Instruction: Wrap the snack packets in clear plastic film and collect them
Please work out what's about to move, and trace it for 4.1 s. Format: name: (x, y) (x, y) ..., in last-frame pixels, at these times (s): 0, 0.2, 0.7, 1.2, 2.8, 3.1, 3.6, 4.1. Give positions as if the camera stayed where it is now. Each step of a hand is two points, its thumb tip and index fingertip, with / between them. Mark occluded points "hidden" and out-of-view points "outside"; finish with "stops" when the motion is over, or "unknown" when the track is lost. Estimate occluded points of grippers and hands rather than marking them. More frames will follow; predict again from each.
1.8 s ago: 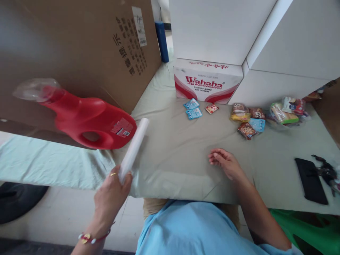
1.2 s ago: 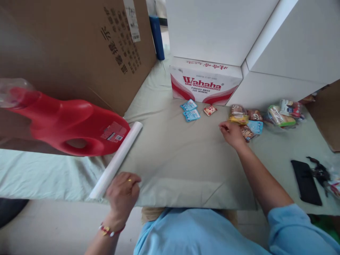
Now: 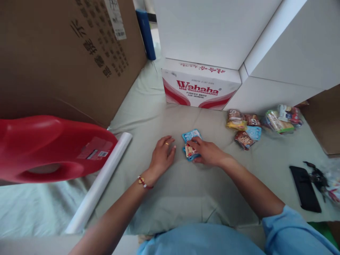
stack of blue and red snack packets: (191, 147) (192, 147) (200, 145) (194, 141) (188, 164) (186, 161) (202, 132) (204, 132)
left hand: (175, 146)/(176, 140) (174, 148)/(177, 142) (184, 146)/(192, 139) (138, 178)/(143, 173) (182, 172)/(186, 152) (179, 168)/(176, 150) (127, 185)/(126, 174) unknown
right hand: (195, 158)/(187, 144) (193, 162)/(188, 148) (202, 155)/(202, 145) (197, 147)/(194, 137) (190, 172)/(185, 156) (193, 164)/(185, 156) (204, 130)/(199, 128) (200, 151)/(193, 149)

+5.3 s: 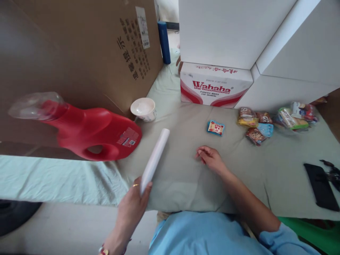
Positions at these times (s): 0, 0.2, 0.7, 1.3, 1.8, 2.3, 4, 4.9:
roll of clear plastic film: (153, 164) (148, 165) (130, 163) (124, 167) stops
white paper cup with blue print: (143, 110) (143, 110) (148, 111) (205, 162) (210, 170) (200, 161) outside hidden
crumpled wad of plastic film: (143, 108) (143, 108) (148, 110) (205, 161) (223, 154) (241, 146) (232, 109) (232, 109)
left hand: (149, 182)/(146, 180) (140, 183)/(134, 179) (120, 177)/(106, 170) (187, 157)/(196, 149) (198, 163)/(205, 152) (182, 151)/(193, 149) (220, 169)/(231, 172) (205, 155)/(200, 155)
right hand: (197, 150)/(196, 152) (196, 139)/(195, 142) (156, 120)/(154, 121) (207, 183)/(202, 180) (207, 175)/(202, 164) (234, 153)/(237, 141) outside (253, 134)/(252, 136)

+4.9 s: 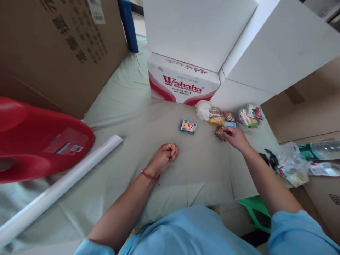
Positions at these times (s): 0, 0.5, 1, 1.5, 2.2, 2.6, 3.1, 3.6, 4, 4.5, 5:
sheet of clear plastic film: hidden hidden (190, 152) (193, 152) (191, 149) (190, 149) (193, 157) (187, 167) (187, 159) (188, 157) (185, 169)
left hand: (177, 156)/(172, 156) (178, 156)/(176, 153) (185, 151)/(183, 153) (182, 148)/(180, 151) (177, 145)/(174, 144) (181, 148)/(177, 145) (178, 152)/(177, 146) (184, 154)/(186, 148) (178, 148)/(180, 146) (158, 161)/(158, 168) (173, 171)/(173, 164)
right hand: (221, 132)/(220, 134) (209, 114)/(209, 114) (191, 149)/(192, 148) (200, 149)/(201, 151) (202, 152)/(204, 153) (199, 157)/(199, 150) (202, 155)/(203, 157) (193, 165)/(194, 166) (204, 161)/(205, 160) (218, 155)/(218, 155) (215, 151)/(215, 151)

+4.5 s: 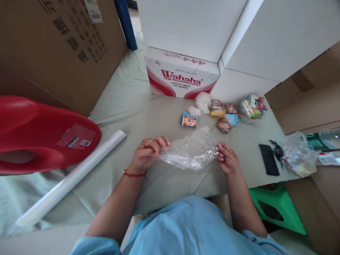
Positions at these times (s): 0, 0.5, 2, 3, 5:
sheet of clear plastic film: (189, 149) (191, 162) (189, 165) stops
white bowl of snack bars: hidden hidden (136, 87) (148, 115) (166, 113)
left hand: (158, 152)/(158, 158) (173, 161)/(173, 155) (148, 178)/(160, 175) (146, 130)/(147, 133) (149, 172)/(153, 162)
right hand: (218, 146)/(219, 146) (215, 141)/(215, 142) (206, 171)/(199, 167) (228, 169)/(223, 168) (261, 112)/(262, 106)

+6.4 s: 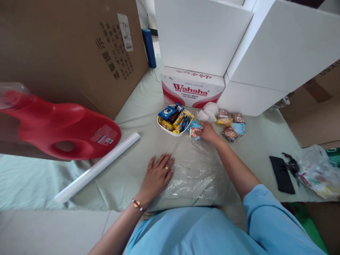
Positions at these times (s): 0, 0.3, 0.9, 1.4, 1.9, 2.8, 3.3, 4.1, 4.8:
stack of blue and red snack packets: (195, 130) (193, 134) (229, 153) (218, 155) (190, 157) (196, 152) (188, 157) (193, 158) (193, 158)
sheet of clear plastic film: (194, 170) (194, 170) (194, 170) (194, 170) (194, 170) (194, 170) (194, 170) (194, 170) (190, 154)
left hand: (172, 170)/(175, 159) (171, 169)/(174, 160) (163, 163)/(165, 157) (186, 164)/(189, 154) (185, 161)/(188, 147) (178, 158)/(180, 148) (176, 160)/(178, 151) (163, 197)/(171, 179) (167, 147)/(167, 147)
right hand: (195, 132)/(199, 128) (195, 139)/(194, 133) (229, 157)/(232, 155) (218, 159)/(217, 157) (191, 160)/(187, 149) (198, 154)/(191, 149) (192, 170)/(189, 153) (210, 206)/(201, 182) (212, 150)/(211, 152)

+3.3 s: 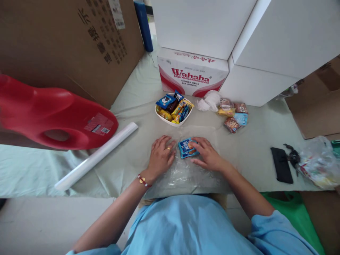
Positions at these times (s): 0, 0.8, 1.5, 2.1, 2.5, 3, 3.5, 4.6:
sheet of clear plastic film: (190, 163) (190, 163) (190, 145) (190, 142) (189, 141) (192, 150) (191, 151) (197, 152)
left hand: (176, 151)/(178, 142) (163, 186)/(170, 169) (166, 137)/(166, 138) (187, 152)/(195, 149) (190, 150)/(194, 147) (174, 152)/(177, 153) (173, 151)/(170, 150) (189, 161)/(196, 152)
right hand: (192, 161)/(189, 144) (208, 195)/(201, 172) (212, 141)/(211, 143) (194, 131)/(194, 122) (193, 134)/(193, 134) (190, 156)/(181, 154) (192, 160)/(182, 156) (208, 151)/(210, 154)

